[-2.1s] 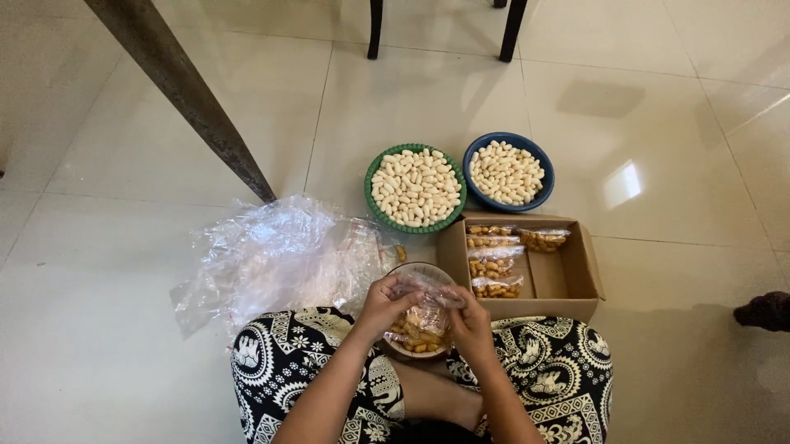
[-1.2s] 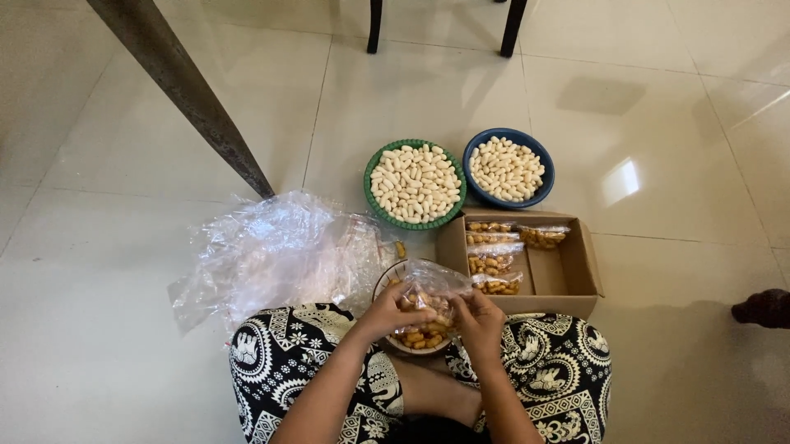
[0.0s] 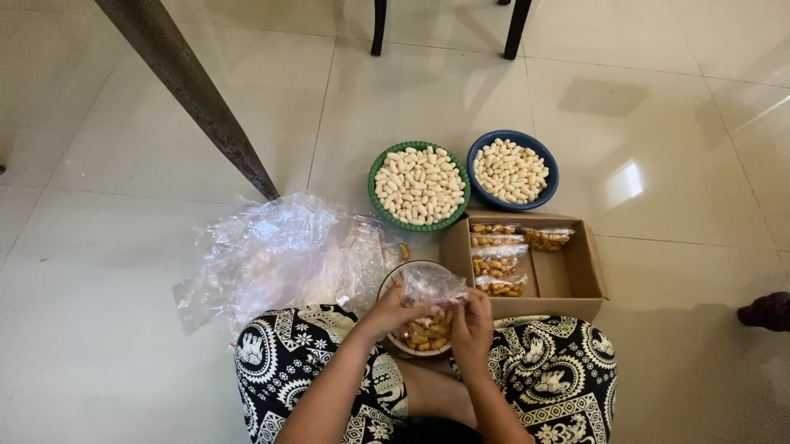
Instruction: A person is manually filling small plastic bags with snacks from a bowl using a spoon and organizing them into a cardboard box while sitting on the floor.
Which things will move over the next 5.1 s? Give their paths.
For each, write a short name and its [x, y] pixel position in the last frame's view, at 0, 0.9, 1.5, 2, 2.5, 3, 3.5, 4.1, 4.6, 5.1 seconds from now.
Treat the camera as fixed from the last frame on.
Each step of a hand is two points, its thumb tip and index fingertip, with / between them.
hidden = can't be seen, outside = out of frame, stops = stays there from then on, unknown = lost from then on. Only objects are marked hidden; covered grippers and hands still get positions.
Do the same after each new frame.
clear plastic bag of snacks: [428, 302] [419, 305] [414, 321] [438, 337] [447, 363] [429, 331] [424, 327] [419, 323] [419, 322] [426, 350]
left hand: [432, 311]/[427, 289] [414, 294]/[411, 282] [415, 284]/[413, 268] [400, 291]/[402, 283] [403, 316]/[395, 318] [380, 270]/[387, 272] [417, 290]/[420, 287] [378, 272]/[377, 271] [422, 297]/[401, 250] [377, 262]/[372, 278]
right hand: [455, 302]/[452, 292] [428, 302]/[426, 313] [423, 325]/[418, 329] [445, 342]/[439, 346] [455, 352]/[444, 354] [435, 331]/[440, 345] [432, 313]/[446, 331] [433, 332]/[433, 326] [438, 334]/[439, 345] [440, 349]/[438, 356]

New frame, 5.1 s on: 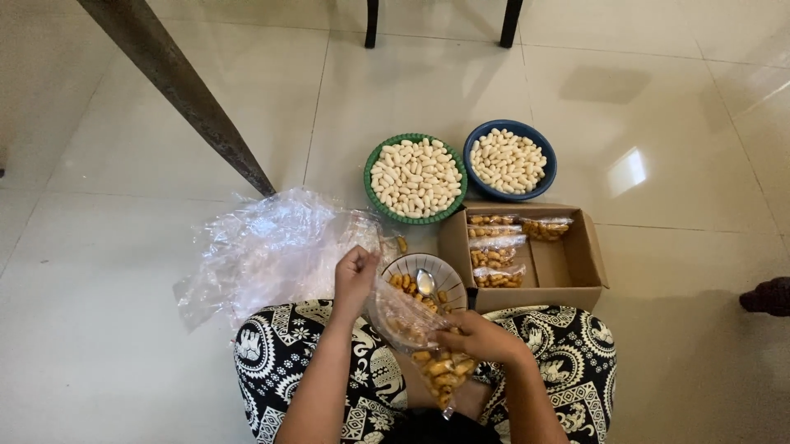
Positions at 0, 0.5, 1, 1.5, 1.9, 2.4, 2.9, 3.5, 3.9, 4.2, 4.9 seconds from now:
clear plastic bag of snacks: [427, 342] [433, 343] [422, 316] [433, 309] [426, 304] [425, 247] [419, 247] [436, 246] [421, 255] [421, 261] [390, 264]
left hand: [376, 255]/[371, 271] [397, 273]/[396, 268] [394, 262]/[386, 243] [378, 257]/[376, 243] [356, 258]/[354, 239] [409, 264]/[412, 259] [399, 258]/[406, 259] [402, 253]/[404, 261] [384, 225]/[384, 238] [380, 234]/[385, 243] [357, 251]/[368, 254]
right hand: [440, 340]/[439, 347] [447, 340]/[448, 353] [433, 322]/[434, 335] [454, 310]/[449, 325] [445, 307]/[442, 316] [441, 267]/[433, 262] [436, 275]/[439, 267] [459, 246]/[492, 237] [482, 253]/[485, 252] [464, 252]/[461, 253] [465, 269]/[453, 260]

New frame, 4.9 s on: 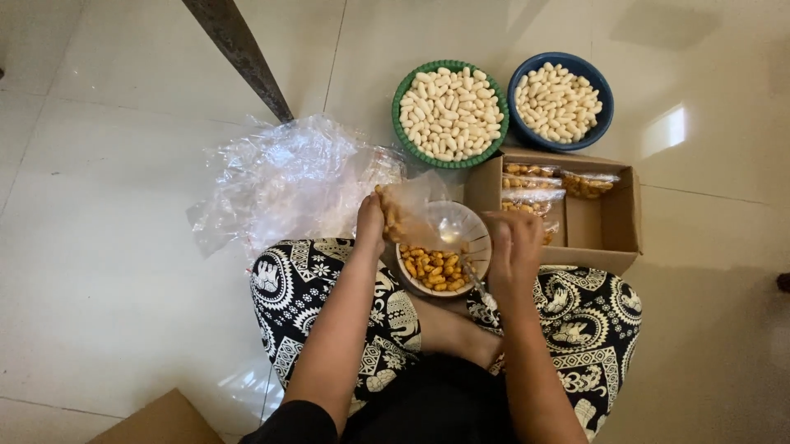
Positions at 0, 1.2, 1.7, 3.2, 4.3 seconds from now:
clear plastic bag of snacks: [410, 210] [401, 211] [401, 212] [416, 190] [382, 160]
metal spoon: [468, 264] [471, 232] [478, 239] hidden [450, 240]
left hand: [377, 193]/[388, 197] [384, 169]/[370, 179] [380, 172]/[368, 185] [380, 179]/[387, 191] [340, 168]/[347, 180]
right hand: [499, 224]/[486, 213] [496, 232]/[484, 234] [524, 236]/[504, 240] [547, 243]/[525, 232] [457, 200]/[464, 197]

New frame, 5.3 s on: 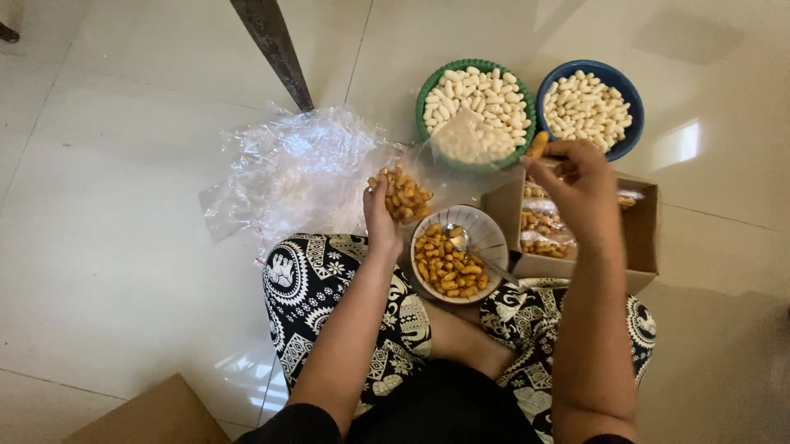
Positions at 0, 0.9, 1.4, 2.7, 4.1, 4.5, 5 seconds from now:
clear plastic bag of snacks: [434, 170] [483, 188] [472, 191] [481, 224] [463, 256] [462, 259] [484, 262]
left hand: [384, 175]/[385, 182] [443, 196]/[437, 192] [468, 217]/[466, 212] [468, 228]/[467, 233] [451, 252]/[452, 244] [450, 258]/[448, 252] [481, 265]/[473, 252]
right hand: [528, 169]/[542, 156] [502, 207]/[498, 200] [501, 218]/[497, 207] [514, 221]/[507, 222] [664, 368]/[625, 354] [685, 363]/[641, 337] [587, 283]/[592, 267]

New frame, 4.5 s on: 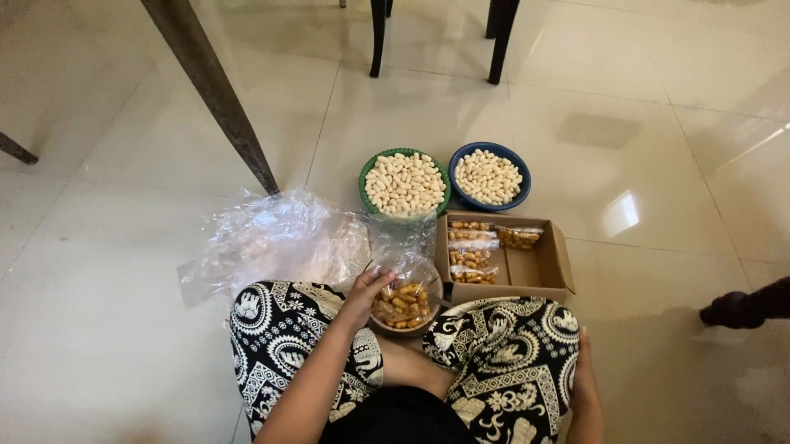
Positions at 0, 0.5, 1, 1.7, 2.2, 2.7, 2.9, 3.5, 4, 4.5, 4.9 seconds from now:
clear plastic bag of snacks: [402, 276] [410, 267] [423, 274] [417, 284] [411, 257] [421, 250] [423, 242] [416, 256] [425, 255] [417, 241] [421, 243]
left hand: [391, 275]/[393, 275] [407, 267]/[402, 262] [418, 282]/[416, 273] [412, 269]/[414, 265] [395, 255]/[401, 258] [400, 240]/[409, 248] [402, 245]/[409, 257] [394, 251]/[389, 258] [403, 250]/[409, 255] [403, 249]/[402, 257] [409, 263]/[395, 238]
right hand: [584, 333]/[560, 327] [484, 271]/[492, 264] [455, 241]/[455, 243] [432, 260]/[428, 242] [435, 252]/[436, 249] [448, 246]/[436, 258] [447, 249]/[446, 272] [428, 269]/[437, 238] [460, 250]/[458, 252] [442, 253]/[440, 253] [437, 254]/[449, 252]

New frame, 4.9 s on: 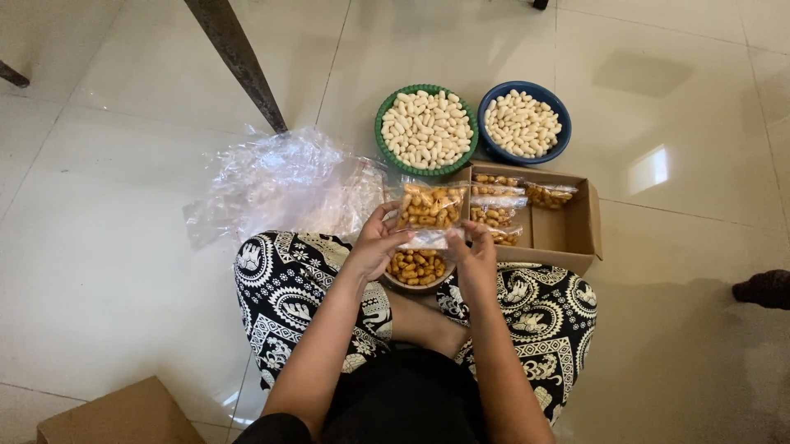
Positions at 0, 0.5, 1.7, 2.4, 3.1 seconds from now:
clear plastic bag of snacks: [431, 213] [418, 248] [421, 249] [425, 209] [427, 230]
left hand: [415, 235]/[401, 204] [399, 238]/[404, 230] [403, 234]/[405, 227] [405, 226]/[393, 227] [402, 246]/[409, 219]
right hand: [449, 228]/[463, 227] [453, 250]/[445, 232] [444, 233]/[450, 215] [440, 229]/[443, 237] [454, 243]/[456, 234]

